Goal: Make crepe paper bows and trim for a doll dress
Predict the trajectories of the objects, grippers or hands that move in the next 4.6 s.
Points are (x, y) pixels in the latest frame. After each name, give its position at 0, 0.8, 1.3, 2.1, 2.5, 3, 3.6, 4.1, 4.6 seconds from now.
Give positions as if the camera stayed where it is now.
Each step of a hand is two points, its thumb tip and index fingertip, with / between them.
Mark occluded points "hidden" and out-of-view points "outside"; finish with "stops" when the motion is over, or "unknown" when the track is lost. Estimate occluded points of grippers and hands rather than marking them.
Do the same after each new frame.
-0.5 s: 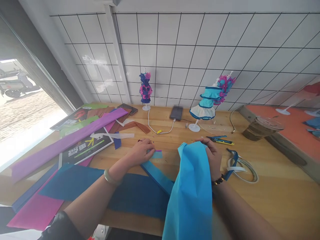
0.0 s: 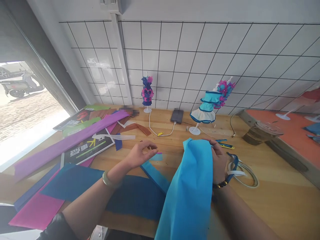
large light blue crepe paper sheet: (190, 187) (96, 154) (72, 154) (77, 148) stops
long blue crepe strip with dark blue edge: (157, 176) (157, 176) (157, 176) (157, 176) (157, 176) (157, 176) (157, 176) (161, 171) (167, 175)
small light blue crepe piece with purple edge: (157, 157) (157, 157) (157, 157) (157, 157) (157, 150) (163, 165) (165, 161) stops
left hand: (158, 151)/(159, 149) (116, 123)/(117, 121) (80, 130)/(73, 133) (154, 153)/(150, 154) (153, 148)/(151, 147) (160, 161)/(163, 155) (162, 160)/(164, 149) (147, 152)/(142, 151) (154, 154)/(151, 154)
right hand: (206, 146)/(204, 142) (187, 150)/(188, 138) (171, 168)/(167, 159) (173, 175)/(163, 167) (173, 163)/(166, 156) (169, 162)/(166, 160) (170, 159)/(168, 157) (172, 157)/(171, 154) (171, 159)/(170, 154)

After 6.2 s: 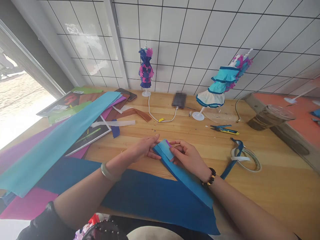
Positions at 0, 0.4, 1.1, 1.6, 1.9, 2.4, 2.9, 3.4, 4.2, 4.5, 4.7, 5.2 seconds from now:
left hand: (161, 135)/(165, 147) (165, 145)/(163, 150) (161, 135)/(164, 145) (164, 144)/(163, 147) stops

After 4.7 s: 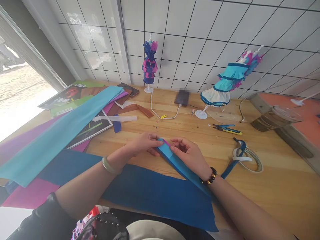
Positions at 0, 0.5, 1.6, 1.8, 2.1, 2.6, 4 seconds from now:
long blue crepe strip with dark blue edge: (184, 170) (184, 170) (184, 170) (184, 168) (183, 165) (181, 164) (163, 176)
small light blue crepe piece with purple edge: (166, 147) (166, 147) (166, 146) (167, 143) (170, 139) (169, 138) (163, 144)
left hand: (165, 143)/(166, 145) (165, 143)/(167, 146) (165, 141)/(168, 145) (165, 140)/(169, 142) (168, 146)/(171, 141) (168, 140)/(171, 146) (163, 143)/(161, 150)
right hand: (171, 147)/(171, 142) (171, 147)/(170, 142) (170, 148)/(169, 141) (172, 146)/(171, 139) (175, 141)/(176, 136) (174, 142)/(175, 136) (170, 151)/(168, 162)

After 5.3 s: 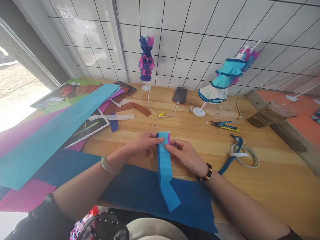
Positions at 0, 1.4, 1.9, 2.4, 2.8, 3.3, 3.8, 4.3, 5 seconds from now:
long blue crepe strip with dark blue edge: (166, 173) (165, 172) (164, 172) (167, 171) (171, 164) (175, 152) (182, 152) (180, 145) (180, 146)
small light blue crepe piece with purple edge: (165, 141) (165, 141) (165, 141) (166, 140) (163, 135) (163, 130) (168, 135) (164, 137) (161, 139)
left hand: (166, 140)/(165, 146) (167, 139)/(165, 145) (166, 138)/(165, 144) (167, 138)/(166, 143) (164, 133)/(166, 136) (162, 130)/(163, 132) (166, 138)/(162, 132) (160, 140)/(157, 131) (156, 139)/(159, 138)
right hand: (166, 146)/(166, 150) (169, 142)/(168, 150) (170, 142)/(168, 150) (169, 142)/(168, 148) (170, 141)/(167, 136) (172, 142)/(171, 131) (176, 142)/(173, 131) (176, 138)/(174, 131) (167, 144)/(163, 140)

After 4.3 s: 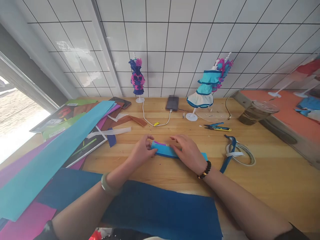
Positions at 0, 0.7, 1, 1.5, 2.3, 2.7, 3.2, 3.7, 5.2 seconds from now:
left hand: (157, 150)/(154, 140) (154, 149)/(156, 147) (152, 148)/(155, 148) (155, 148)/(155, 147) (155, 150)/(157, 147) (154, 150)/(156, 149) (153, 151)/(152, 155) (152, 148)/(146, 155) (151, 149)/(147, 150)
right hand: (172, 146)/(169, 139) (164, 152)/(160, 149) (165, 152)/(160, 148) (166, 151)/(164, 149) (166, 151)/(163, 149) (166, 150)/(163, 150) (166, 149)/(167, 153) (165, 148)/(169, 152) (165, 147)/(168, 151)

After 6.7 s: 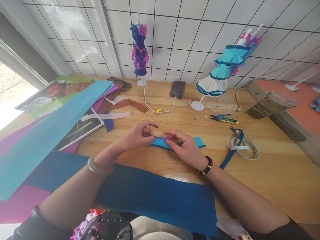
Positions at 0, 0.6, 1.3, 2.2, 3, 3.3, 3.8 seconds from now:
long blue crepe strip with dark blue edge: (177, 143) (177, 147) (178, 145) (178, 156) (177, 160) stops
small light blue crepe piece with purple edge: (161, 141) (160, 146) (162, 138) (164, 142) (170, 142) (168, 140) (166, 139)
left hand: (155, 138)/(158, 128) (155, 147)/(161, 136) (162, 137)/(160, 142) (165, 141)/(162, 148) (165, 138)/(165, 142) (163, 135)/(161, 139) (164, 137)/(162, 141)
right hand: (168, 141)/(164, 134) (166, 145)/(162, 139) (169, 138)/(167, 133) (167, 139)/(165, 141) (170, 135)/(170, 141) stops

